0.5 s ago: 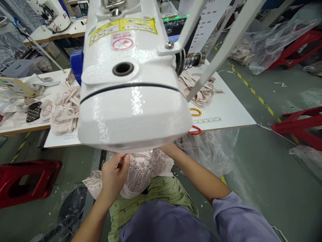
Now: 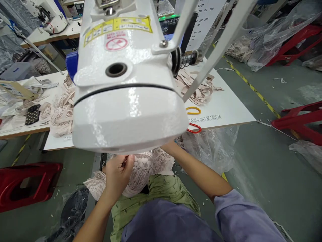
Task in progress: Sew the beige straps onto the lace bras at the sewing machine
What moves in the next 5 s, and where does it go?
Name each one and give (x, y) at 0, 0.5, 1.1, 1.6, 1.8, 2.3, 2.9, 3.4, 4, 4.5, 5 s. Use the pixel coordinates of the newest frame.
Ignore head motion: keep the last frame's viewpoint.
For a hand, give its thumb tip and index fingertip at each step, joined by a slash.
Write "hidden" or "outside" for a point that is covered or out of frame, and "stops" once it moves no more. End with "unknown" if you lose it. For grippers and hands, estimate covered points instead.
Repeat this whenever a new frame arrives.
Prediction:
beige lace bra: (140, 172) (143, 168) (192, 218) (157, 185) (155, 179) (150, 201) (156, 195) (155, 211) (156, 211) (150, 210) (150, 205)
left hand: (131, 155)/(134, 152) (135, 152)/(135, 156) (181, 195)/(184, 194) (129, 177)/(127, 180) (122, 167)/(120, 164) (150, 197)/(153, 187) (144, 192)/(149, 189) (144, 199)/(148, 200) (148, 194)/(147, 197) (144, 191)/(148, 189) (142, 185)/(146, 183)

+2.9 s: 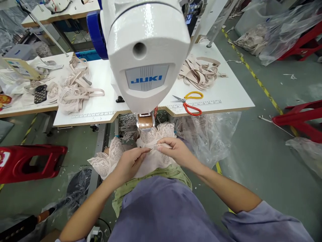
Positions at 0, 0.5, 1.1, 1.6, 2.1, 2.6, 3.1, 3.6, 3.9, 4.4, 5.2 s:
beige lace bra: (155, 157) (154, 166) (155, 165) (150, 164) (150, 161) (156, 155) (154, 156) (155, 152) (154, 142) (151, 139) (158, 133)
left hand: (145, 154)/(150, 153) (145, 157)/(149, 158) (148, 154)/(147, 155) (146, 151)/(149, 150) (144, 147)/(147, 146) (147, 147)/(150, 145) (147, 147)/(150, 147) (146, 137)/(146, 141) (135, 133)/(145, 126) (135, 131)/(146, 126) (142, 128)/(145, 121)
right hand: (155, 149)/(154, 150) (153, 164)/(150, 169) (152, 158)/(151, 164) (151, 156)/(148, 159) (149, 152)/(146, 155) (154, 139)/(152, 142) (153, 147)/(150, 149) (151, 135)/(150, 137) (150, 121)/(153, 127) (152, 122)/(146, 119) (153, 116)/(148, 116)

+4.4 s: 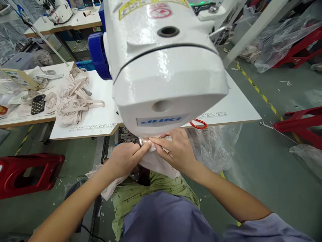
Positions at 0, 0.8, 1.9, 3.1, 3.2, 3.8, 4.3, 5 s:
beige lace bra: (157, 162) (165, 155) (164, 154) (135, 203) (132, 196) (143, 182) (151, 185) (163, 178)
red and yellow scissors: (198, 124) (198, 124) (198, 124) (198, 124) (198, 124) (198, 124) (198, 124) (196, 113)
left hand: (139, 151)/(150, 145) (147, 149)/(150, 140) (144, 149)/(147, 140) (122, 175)/(126, 181) (119, 176)/(122, 183) (133, 168)/(135, 175) (138, 168)/(143, 170) (146, 167)/(144, 176)
right hand: (157, 142)/(150, 138) (159, 134)/(153, 134) unknown

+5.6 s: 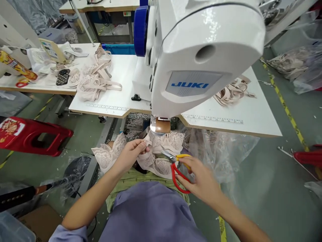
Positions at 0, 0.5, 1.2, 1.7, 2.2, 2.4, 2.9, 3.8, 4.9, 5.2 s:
beige lace bra: (157, 163) (154, 164) (151, 162) (156, 162) (158, 160) (159, 160) (173, 149) (171, 136) stops
red and yellow scissors: (178, 167) (164, 160) (161, 160) (178, 161) (205, 111) (209, 112) stops
left hand: (146, 143)/(148, 149) (146, 147)/(149, 152) (147, 144)/(148, 153) (144, 141)/(146, 146) (138, 137)/(141, 136) (148, 142)/(145, 147) (163, 134)/(161, 141) (159, 127)/(159, 124) (153, 126)/(153, 125) (158, 127)/(157, 127)
right hand: (179, 171)/(178, 159) (167, 163)/(163, 155) (163, 166)/(159, 154) (180, 163)/(175, 155) (202, 113)/(201, 108) (174, 147)/(171, 137) (173, 124)/(173, 125) (168, 111)/(168, 112) (168, 109)/(168, 112) (170, 112)/(168, 114)

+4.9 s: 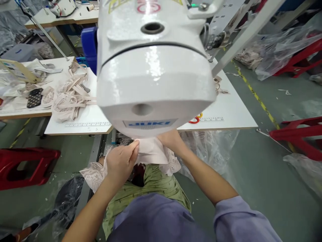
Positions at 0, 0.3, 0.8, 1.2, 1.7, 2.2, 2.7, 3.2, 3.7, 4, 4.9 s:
beige lace bra: (155, 153) (158, 153) (160, 153) (156, 156) (162, 190) (160, 195) (162, 208) (160, 212) (159, 212) (158, 211) (158, 214)
left hand: (138, 146)/(138, 142) (142, 147)/(143, 144) (147, 149)/(148, 145) (138, 149)/(140, 144) (147, 176)/(149, 176) (149, 187)/(152, 182) (150, 210)/(148, 204) (147, 209)/(147, 210) (146, 211)/(147, 212) (145, 211)/(146, 211) (144, 213)/(145, 213)
right hand: (150, 124)/(150, 127) (153, 127)/(152, 128) (154, 123)/(153, 125) (158, 131)/(154, 134) (159, 197)/(155, 204) (159, 201)/(155, 203) (161, 220)/(158, 221) (162, 228)/(157, 227) (161, 229)/(158, 228) (162, 230)/(158, 229) (162, 232)/(158, 233)

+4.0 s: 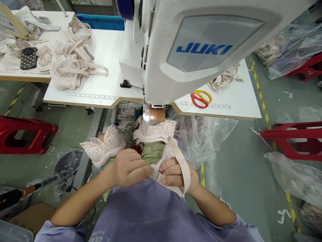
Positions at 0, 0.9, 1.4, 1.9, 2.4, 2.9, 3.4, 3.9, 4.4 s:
beige lace bra: (163, 171) (163, 173) (162, 174) (161, 175) (160, 176) (144, 171) (137, 143) (167, 163) (166, 163)
left hand: (150, 170)/(151, 171) (149, 172)/(149, 173) (151, 173)/(150, 174) (146, 173)/(148, 172) (145, 172)/(147, 172) (135, 165)/(136, 171) (102, 128)/(99, 126) (168, 147)/(162, 150) (162, 138)/(150, 147)
right hand: (166, 184)/(162, 184) (165, 185)/(161, 187) (166, 186)/(160, 187) (165, 188)/(162, 190) (162, 185)/(160, 191) (160, 161)/(156, 146) (171, 151)/(170, 149) (187, 98)/(190, 97) (215, 51)/(210, 59)

